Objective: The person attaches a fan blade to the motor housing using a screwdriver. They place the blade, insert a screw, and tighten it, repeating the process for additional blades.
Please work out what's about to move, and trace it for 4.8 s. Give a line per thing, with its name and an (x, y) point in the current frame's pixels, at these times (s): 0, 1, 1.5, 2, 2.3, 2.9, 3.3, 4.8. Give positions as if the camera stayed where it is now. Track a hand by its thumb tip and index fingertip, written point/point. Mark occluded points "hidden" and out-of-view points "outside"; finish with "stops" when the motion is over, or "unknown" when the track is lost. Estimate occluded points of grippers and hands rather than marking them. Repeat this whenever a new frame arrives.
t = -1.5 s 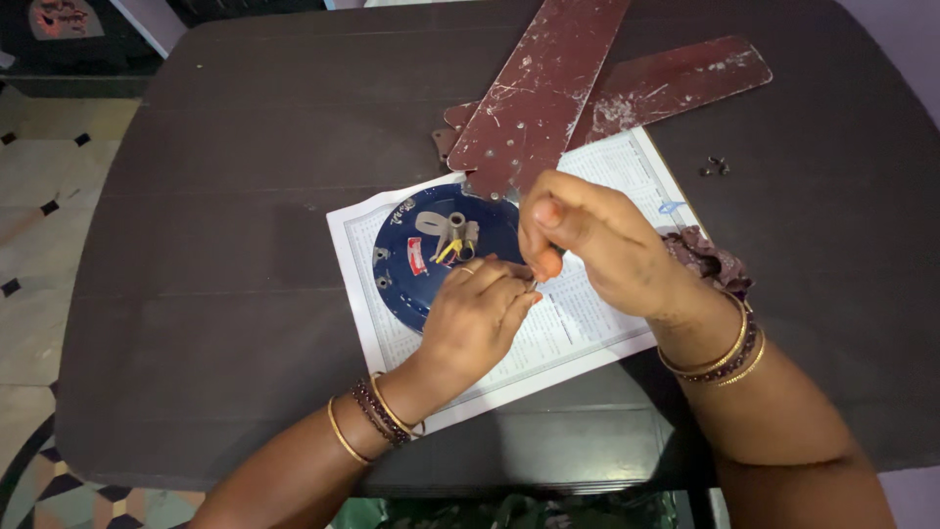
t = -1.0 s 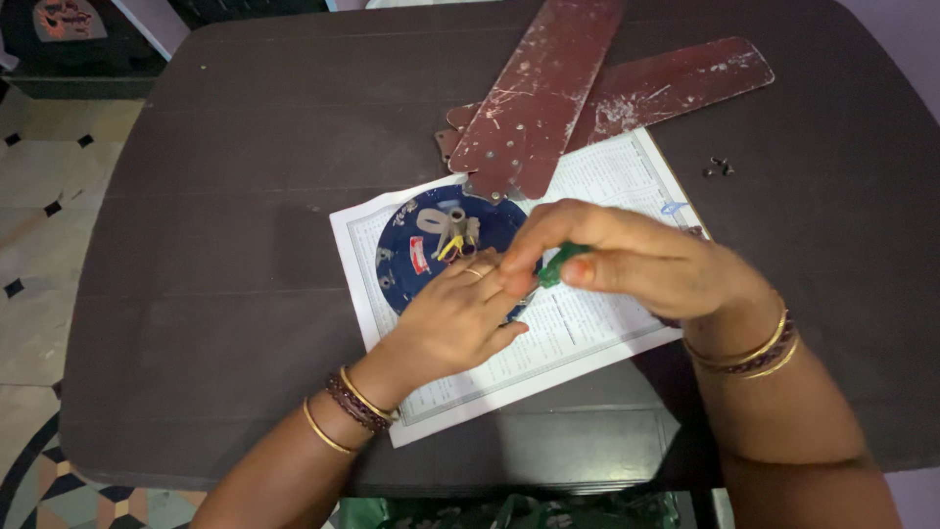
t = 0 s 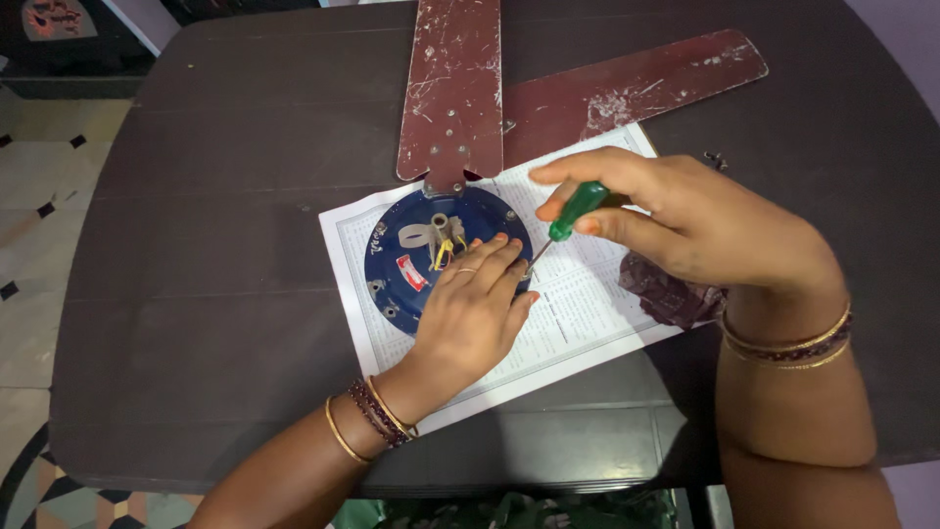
green-handled screwdriver: (567, 220) (553, 213) (549, 221) (562, 196) (593, 192) (579, 240) (568, 237) (541, 250)
left hand: (532, 299)/(521, 267) (528, 299)/(517, 266) (527, 295)/(515, 262) (524, 297)/(515, 258) (508, 308)/(516, 247) (519, 312)/(517, 232) (521, 311)/(521, 238) (521, 312)/(522, 274)
right hand: (577, 222)/(540, 174) (555, 214)/(547, 183) (550, 227)/(547, 192) (545, 211)/(577, 166) (581, 207)/(615, 163) (576, 259)/(598, 214) (562, 261)/(583, 217) (552, 259)/(548, 212)

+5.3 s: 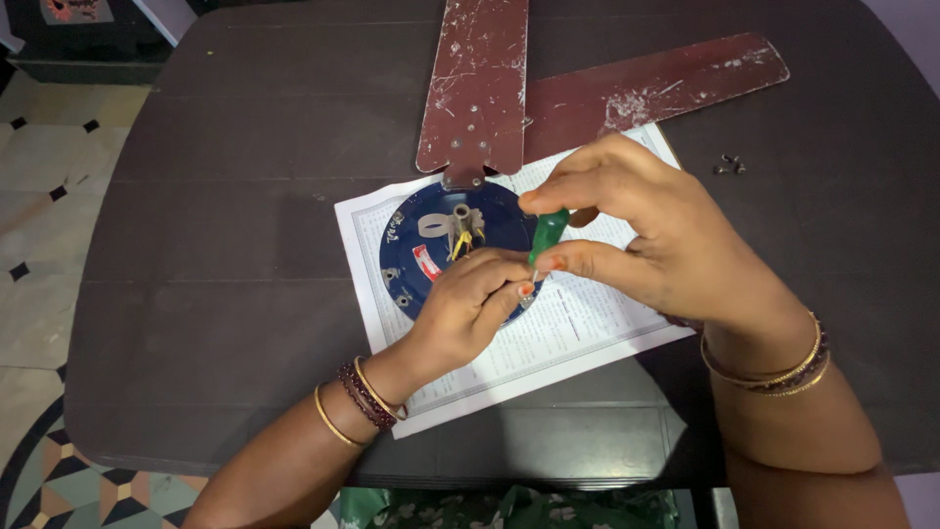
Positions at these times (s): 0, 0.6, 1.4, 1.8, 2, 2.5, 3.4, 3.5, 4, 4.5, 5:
green-handled screwdriver: (542, 245) (546, 237) (543, 234) (546, 242) (544, 250) (538, 262) (536, 262) (536, 258) (531, 261) (535, 264) (529, 273)
right hand: (545, 272)/(531, 205) (548, 255)/(538, 194) (553, 241)/(533, 197) (533, 271)/(527, 223) (541, 276)/(522, 236) (537, 303)/(525, 241) (530, 296)/(519, 242) (528, 300)/(525, 233) (547, 274)/(524, 242) (534, 306)/(527, 242) (539, 297)/(517, 262)

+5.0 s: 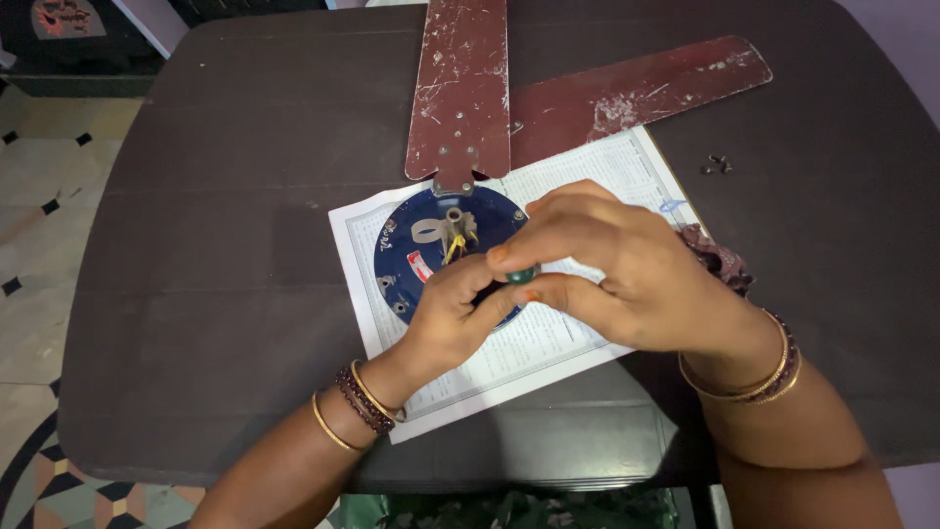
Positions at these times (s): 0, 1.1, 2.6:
green-handled screwdriver: (521, 275) (593, 199) (562, 253)
small metal screw: hidden (518, 295) (514, 259)
left hand: (522, 297)/(520, 281) (516, 315)/(518, 283) (481, 275)/(498, 264)
right hand: (533, 299)/(509, 264) (590, 195)/(604, 143) (516, 274)/(518, 252)

